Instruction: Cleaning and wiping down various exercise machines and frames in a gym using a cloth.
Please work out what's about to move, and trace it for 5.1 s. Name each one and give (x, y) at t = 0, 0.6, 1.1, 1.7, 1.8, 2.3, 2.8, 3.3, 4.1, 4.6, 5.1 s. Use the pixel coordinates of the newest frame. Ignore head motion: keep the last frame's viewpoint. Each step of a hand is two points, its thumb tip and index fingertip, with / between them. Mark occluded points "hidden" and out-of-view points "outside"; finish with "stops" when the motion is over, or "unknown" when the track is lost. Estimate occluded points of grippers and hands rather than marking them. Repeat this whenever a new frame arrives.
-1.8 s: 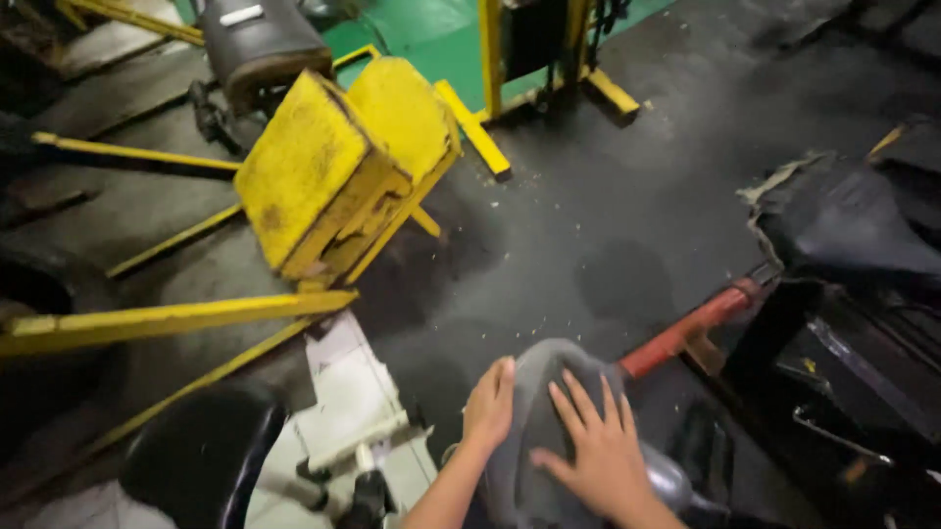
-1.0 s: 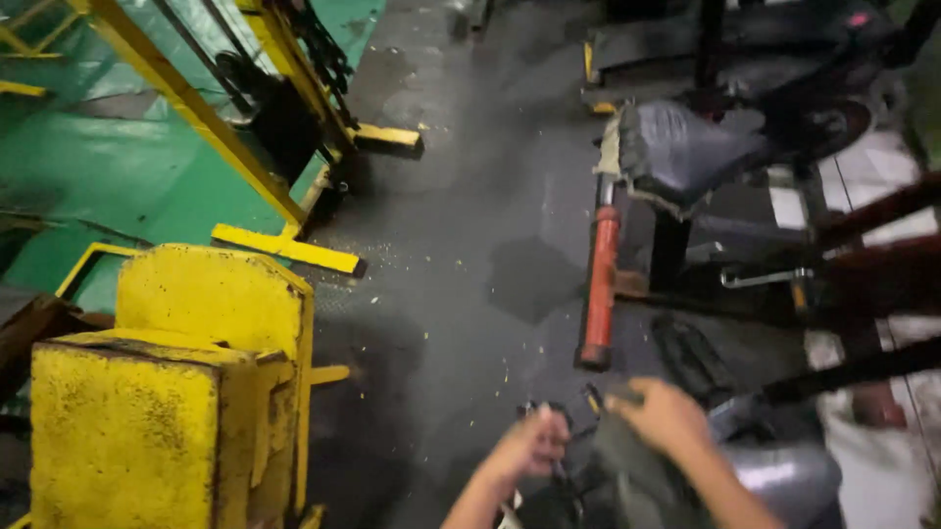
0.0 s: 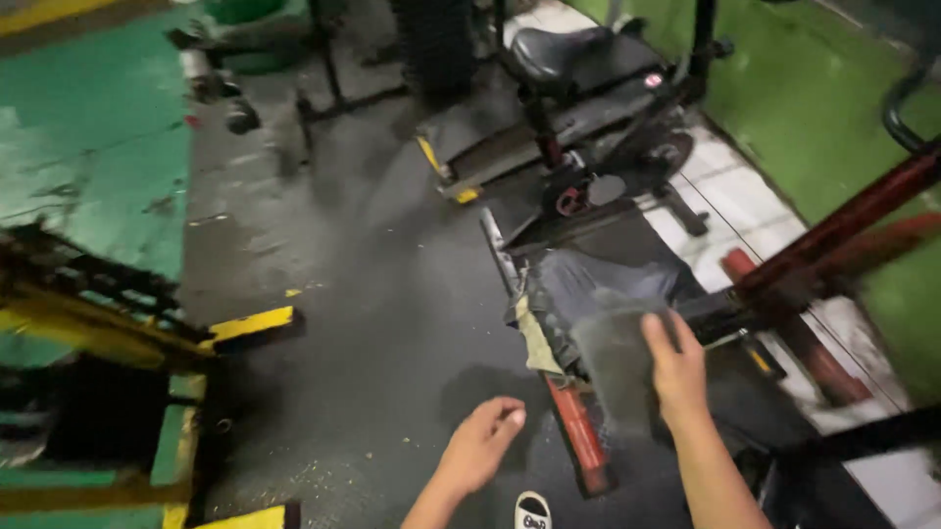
gray cleaning cloth: (620, 364) (699, 283) (645, 331) (707, 303) (727, 300) (684, 339) (704, 320) (680, 288) (785, 258) outside (809, 309)
left hand: (522, 419)/(523, 412) (642, 286)/(642, 266) (646, 281)/(665, 272) (646, 282)/(658, 274) (647, 280)/(660, 270) (649, 287)/(657, 283) (657, 297)/(655, 298) (681, 229)/(680, 238) (788, 180)/(801, 196) outside (789, 286)/(803, 294)
right hand: (652, 327)/(658, 314) (638, 301)/(671, 269) (616, 327)/(641, 309) (730, 285)/(743, 301) (695, 278)/(711, 285) (680, 323)/(720, 326) (711, 303)/(746, 316) (700, 281)/(722, 295) (848, 242)/(881, 277) outside (807, 296)/(834, 339)

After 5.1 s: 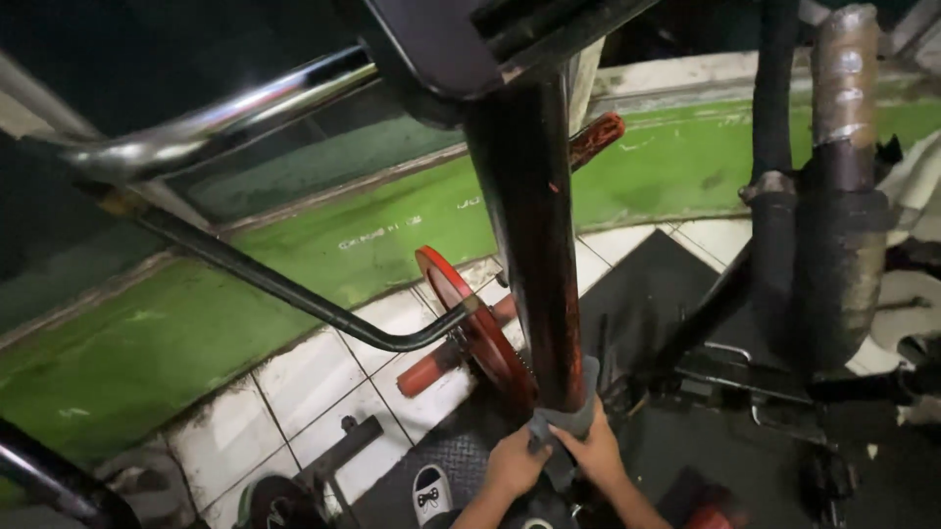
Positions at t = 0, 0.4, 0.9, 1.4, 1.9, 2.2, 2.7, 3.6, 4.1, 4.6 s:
gray cleaning cloth: (566, 419) (613, 275) (787, 79) (174, 128) (253, 142) (381, 320) (288, 283) (406, 269) (170, 135) (293, 42)
left hand: (550, 449)/(540, 426) (572, 342)/(565, 325) (561, 177)/(534, 83) outside (13, 182)/(22, 167) (141, 254)/(157, 251) (184, 271)/(174, 238) (151, 312)/(145, 271) outside (302, 169)/(235, 46)
right hand: (554, 426)/(587, 387) (583, 302)/(631, 257) (857, 61)/outside (200, 252)/(76, 36) (199, 219)/(187, 172) (353, 350)/(346, 335) (299, 324)/(277, 255) (350, 375)/(305, 244) (69, 159)/(37, 90) (294, 197)/(290, 52)

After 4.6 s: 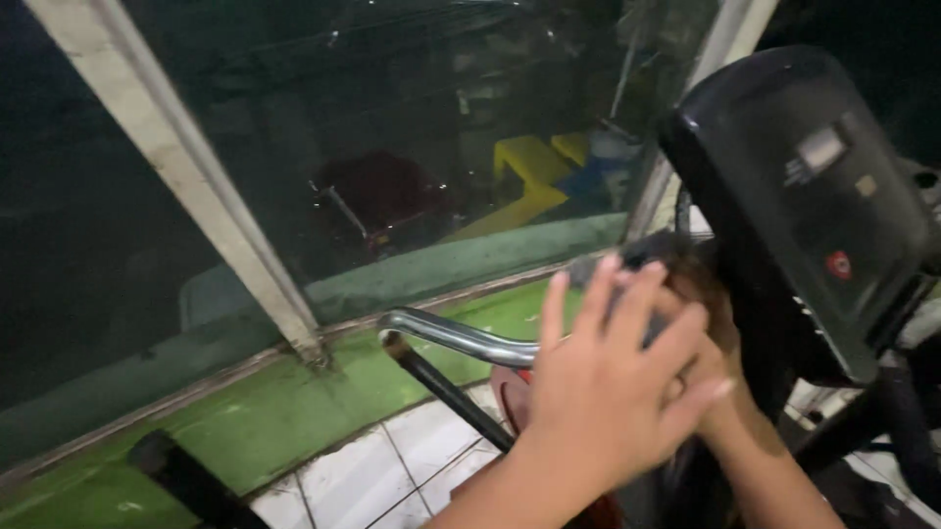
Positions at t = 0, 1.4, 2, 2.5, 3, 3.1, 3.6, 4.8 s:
gray cleaning cloth: (647, 279) (565, 515) (545, 482) outside outside outside outside outside
left hand: (712, 383)/(687, 307) outside/(495, 497) outside/(504, 511) outside/(601, 497) outside/(597, 501) outside outside outside
right hand: (625, 378)/(633, 281) outside/(541, 524) (546, 480)/(559, 442) outside outside outside outside outside

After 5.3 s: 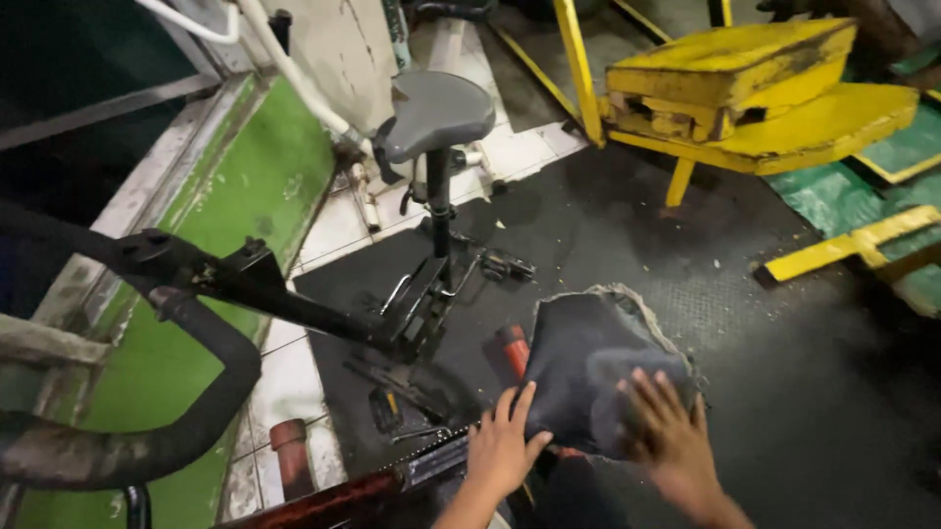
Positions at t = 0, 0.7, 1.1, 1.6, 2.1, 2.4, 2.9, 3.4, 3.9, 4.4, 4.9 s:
gray cleaning cloth: (632, 397) (602, 306) (567, 319) (513, 337) (415, 471) outside outside outside outside outside outside
left hand: (547, 441)/(529, 385) (609, 346)/(539, 324) (586, 373)/(548, 357) (515, 385)/(492, 387) outside outside outside outside outside outside outside
right hand: (614, 436)/(615, 384) (609, 331)/(594, 295) (574, 357)/(542, 330) (526, 379)/(494, 357) (422, 459)/(410, 471) outside outside outside outside outside outside

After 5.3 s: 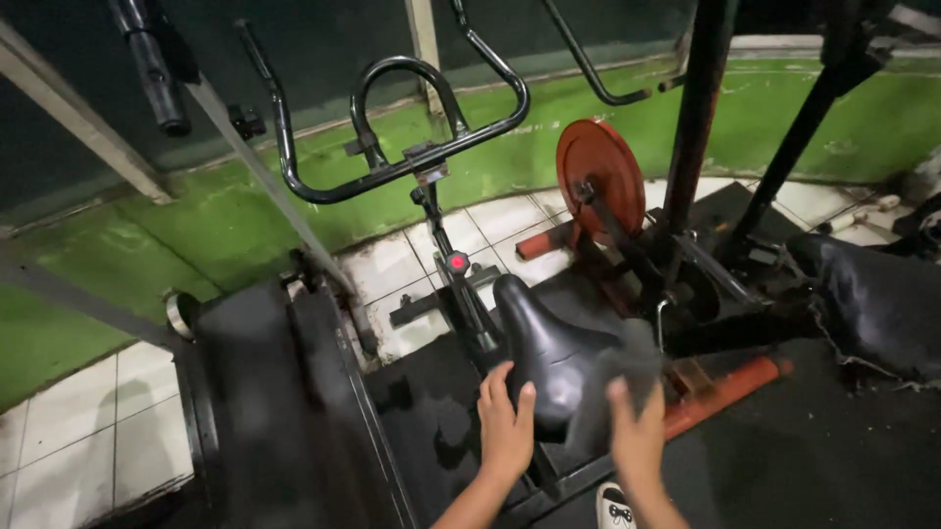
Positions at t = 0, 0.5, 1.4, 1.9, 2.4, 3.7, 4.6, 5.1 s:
gray cleaning cloth: (617, 385) (492, 307) (449, 410) (549, 346) (537, 352) (613, 402) (621, 443) (565, 389)
left hand: (526, 384)/(506, 364) (494, 400)/(479, 377) (406, 406)/(428, 403) (479, 353)/(460, 341) (474, 352)/(456, 335) (549, 421)/(548, 417) (574, 456)/(575, 451) (536, 402)/(544, 404)
right hand: (630, 376)/(638, 358) (486, 305)/(501, 296) (463, 450)/(437, 409) (539, 321)/(550, 332) (531, 383)/(541, 346) (617, 466)/(622, 383) (617, 458)/(609, 424) (579, 421)/(569, 381)

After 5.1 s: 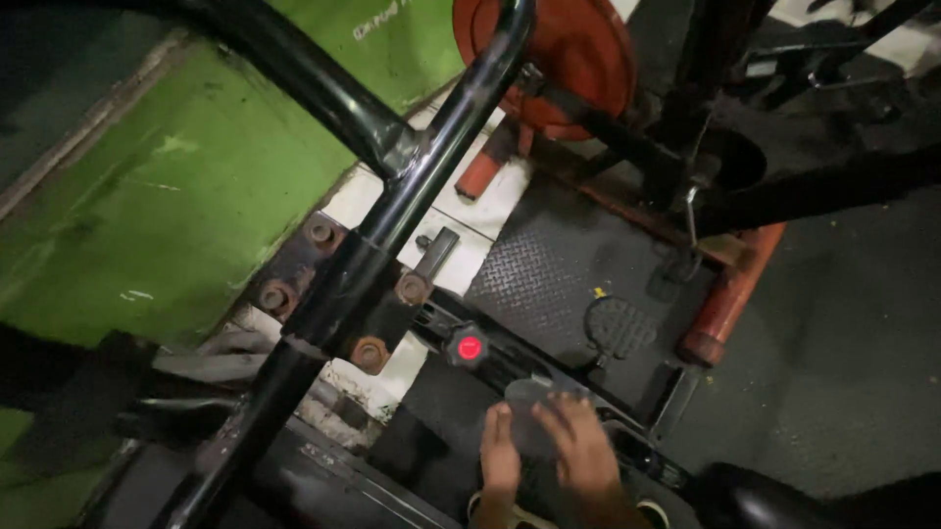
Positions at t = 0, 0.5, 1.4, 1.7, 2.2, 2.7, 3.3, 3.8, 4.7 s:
gray cleaning cloth: (541, 414) (566, 368) (572, 406) (600, 379) (721, 318) (531, 434) (595, 456) (636, 486) (559, 337)
left hand: (506, 413)/(517, 408) (516, 403)/(521, 400) (517, 439)/(508, 446) (529, 434)/(530, 433) (516, 396)/(522, 381) (503, 401)/(503, 391) (499, 491)/(496, 470) (542, 477)/(543, 473) (393, 467)/(355, 429)
right hand: (566, 453)/(545, 406) (554, 381)/(575, 345) (581, 417)/(578, 385) (599, 398)/(604, 363) (668, 329)/(696, 318) (534, 437)/(525, 416) (598, 470)/(592, 455) (632, 520)/(616, 480) (545, 374)/(552, 344)

